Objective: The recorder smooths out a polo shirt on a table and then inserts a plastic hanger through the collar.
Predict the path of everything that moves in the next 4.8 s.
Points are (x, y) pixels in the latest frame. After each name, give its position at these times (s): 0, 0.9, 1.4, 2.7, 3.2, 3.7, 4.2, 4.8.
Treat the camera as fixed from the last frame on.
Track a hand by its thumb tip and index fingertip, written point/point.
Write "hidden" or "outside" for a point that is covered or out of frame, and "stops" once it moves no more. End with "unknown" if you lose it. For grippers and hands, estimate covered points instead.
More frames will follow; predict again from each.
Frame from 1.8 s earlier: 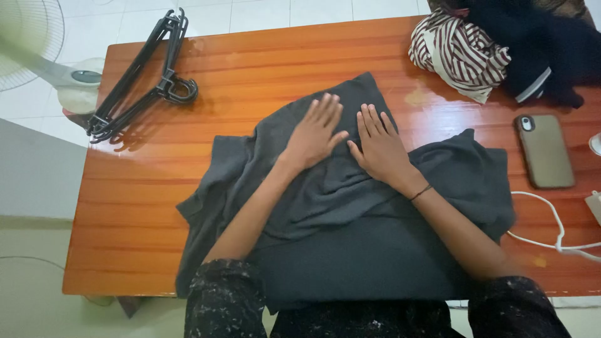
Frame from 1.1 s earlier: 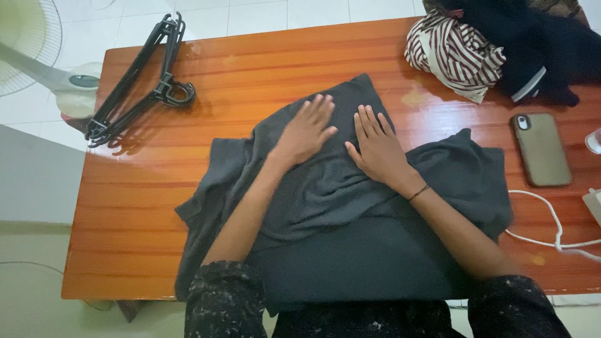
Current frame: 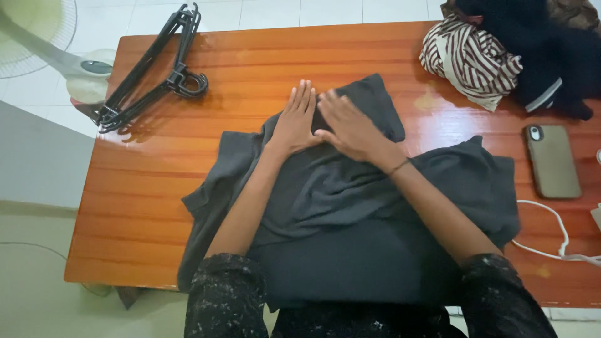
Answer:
dark gray polo shirt: (347, 214) (350, 211) (351, 211) (348, 208) (344, 202) (347, 188) (342, 191) (328, 202)
left hand: (327, 138)/(314, 91) (336, 143)/(309, 89) (336, 143)/(309, 88) (338, 139)/(311, 87) (311, 111)/(309, 85) (287, 91)/(277, 68) (290, 169)/(282, 136) (271, 134)/(275, 121)
right hand: (314, 136)/(318, 104) (341, 112)/(354, 83) (331, 123)/(342, 90) (353, 106)/(362, 81) (425, 161)/(442, 132) (436, 120)/(451, 87) (424, 202)/(446, 170) (417, 191)/(433, 154)

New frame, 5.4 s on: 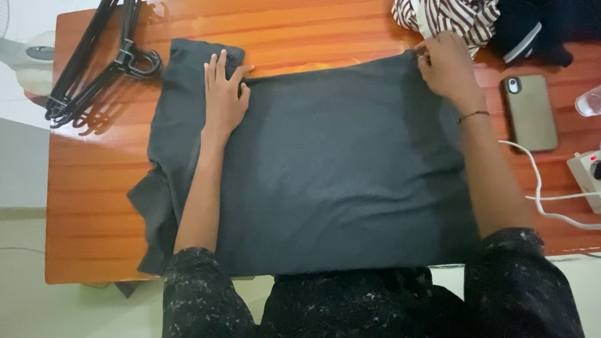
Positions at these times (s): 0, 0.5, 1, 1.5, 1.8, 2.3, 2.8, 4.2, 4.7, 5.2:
left hand: (241, 82)/(250, 67) (242, 84)/(246, 75) (241, 83)/(246, 74) (233, 77)/(234, 74) (234, 72)/(234, 67) (269, 95)/(259, 64) (200, 69)/(217, 58) (235, 81)/(216, 61) stops
right hand: (420, 57)/(420, 49) (412, 71)/(411, 56) (426, 43)/(434, 46) (447, 33)/(470, 48) (441, 17)/(436, 22) (395, 87)/(410, 51) (234, 142)/(229, 106) (375, 83)/(399, 52) (261, 144)/(262, 105) (317, 104)/(336, 65)

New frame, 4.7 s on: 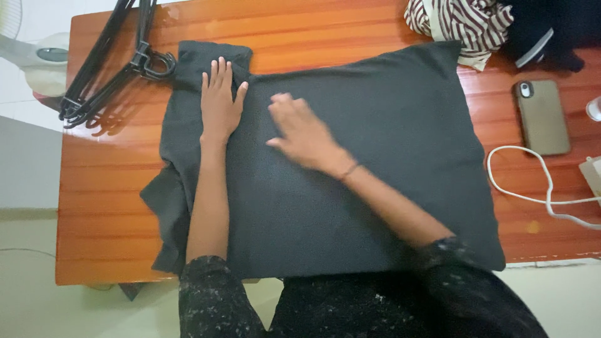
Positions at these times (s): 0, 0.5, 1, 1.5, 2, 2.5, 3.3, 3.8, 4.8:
left hand: (244, 83)/(228, 62) (245, 82)/(228, 62) (245, 82)/(228, 61) (244, 82)/(228, 62) (240, 83)/(228, 63) (239, 83)/(233, 66) (237, 84)/(232, 69) (238, 83)/(233, 67) (250, 77)/(247, 61)
right hand: (270, 146)/(272, 107) (327, 106)/(346, 67) (325, 142)/(330, 102) (267, 163)/(267, 126) (380, 129)/(398, 94) (239, 194)/(239, 155) (293, 146)/(303, 112) (378, 135)/(392, 101) (278, 168)/(278, 133)

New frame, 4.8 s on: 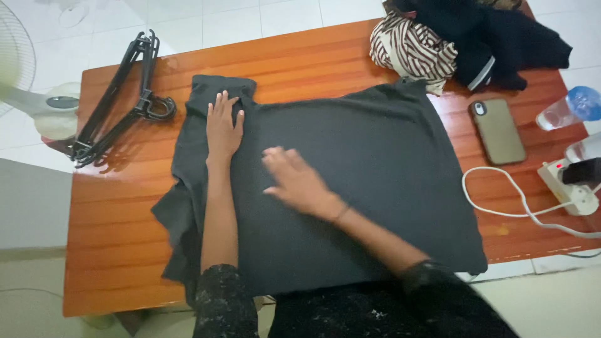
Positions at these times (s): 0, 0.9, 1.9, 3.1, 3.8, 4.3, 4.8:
right hand: (268, 190)/(266, 159) (250, 203)/(250, 169) (263, 188)/(262, 158) (353, 166)/(360, 135) (235, 200)/(234, 167) (377, 150)/(393, 125) (253, 197)/(250, 167)

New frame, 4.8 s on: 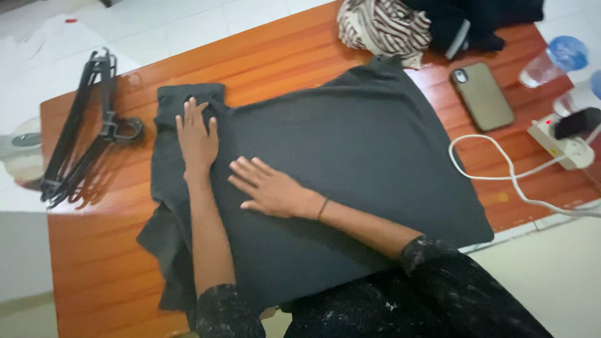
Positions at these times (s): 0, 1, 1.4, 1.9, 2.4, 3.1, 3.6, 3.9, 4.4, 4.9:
right hand: (239, 207)/(230, 176) (240, 184)/(238, 150) (295, 168)/(293, 137) (306, 147)/(313, 117) (268, 180)/(266, 149) (230, 192)/(226, 159) (339, 141)/(343, 112) (343, 123)/(354, 97) (241, 192)/(239, 161) (352, 127)/(365, 101)

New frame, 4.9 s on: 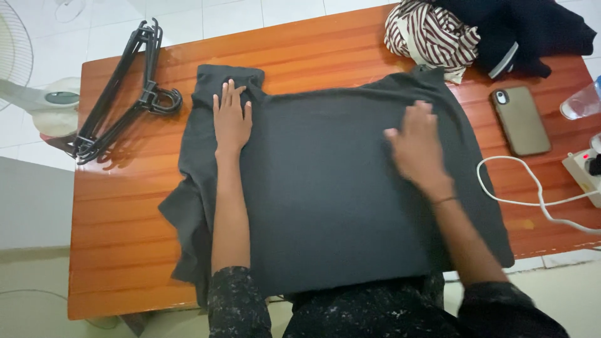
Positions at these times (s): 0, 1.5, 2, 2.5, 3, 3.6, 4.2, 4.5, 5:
dark gray polo shirt: (332, 188) (332, 181) (331, 181) (330, 174) (330, 159) (332, 167) (332, 170) (331, 172) (325, 172)
left hand: (248, 102)/(245, 88) (248, 101)/(247, 87) (240, 104)/(243, 97) (277, 147)/(269, 119) (243, 111)/(250, 102) (203, 108)/(219, 100) (198, 108)/(218, 102) (193, 112)/(211, 109) (197, 109)/(216, 109)
right hand: (389, 131)/(406, 108) (303, 182)/(301, 147) (409, 140)/(424, 111) (395, 131)/(401, 101) (372, 113)/(382, 85) (316, 161)/(318, 128) (283, 154)/(288, 121) (252, 185)/(255, 152) (408, 124)/(426, 104)

